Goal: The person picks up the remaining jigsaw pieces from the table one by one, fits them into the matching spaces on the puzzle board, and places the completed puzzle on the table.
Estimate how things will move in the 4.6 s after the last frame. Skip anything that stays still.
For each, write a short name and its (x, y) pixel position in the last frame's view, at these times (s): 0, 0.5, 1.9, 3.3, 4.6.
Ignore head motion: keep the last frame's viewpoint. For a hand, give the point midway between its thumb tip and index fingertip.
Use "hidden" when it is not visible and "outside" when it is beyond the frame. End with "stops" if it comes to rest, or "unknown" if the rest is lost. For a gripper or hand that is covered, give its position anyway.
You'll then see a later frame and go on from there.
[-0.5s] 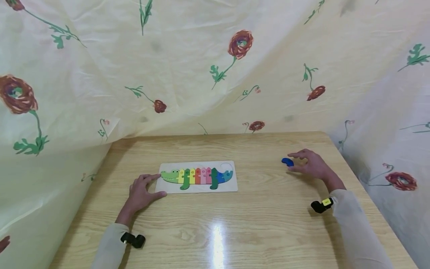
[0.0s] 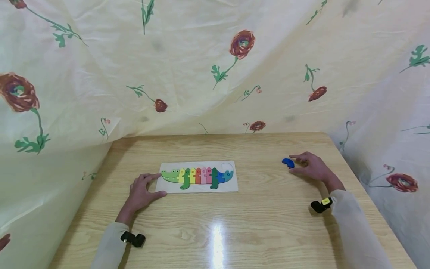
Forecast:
dark blue crocodile tail puzzle piece: (288, 162) (288, 162) (279, 154) (239, 156) (228, 164)
right hand: (297, 163) (297, 164) (288, 157) (248, 159) (235, 166)

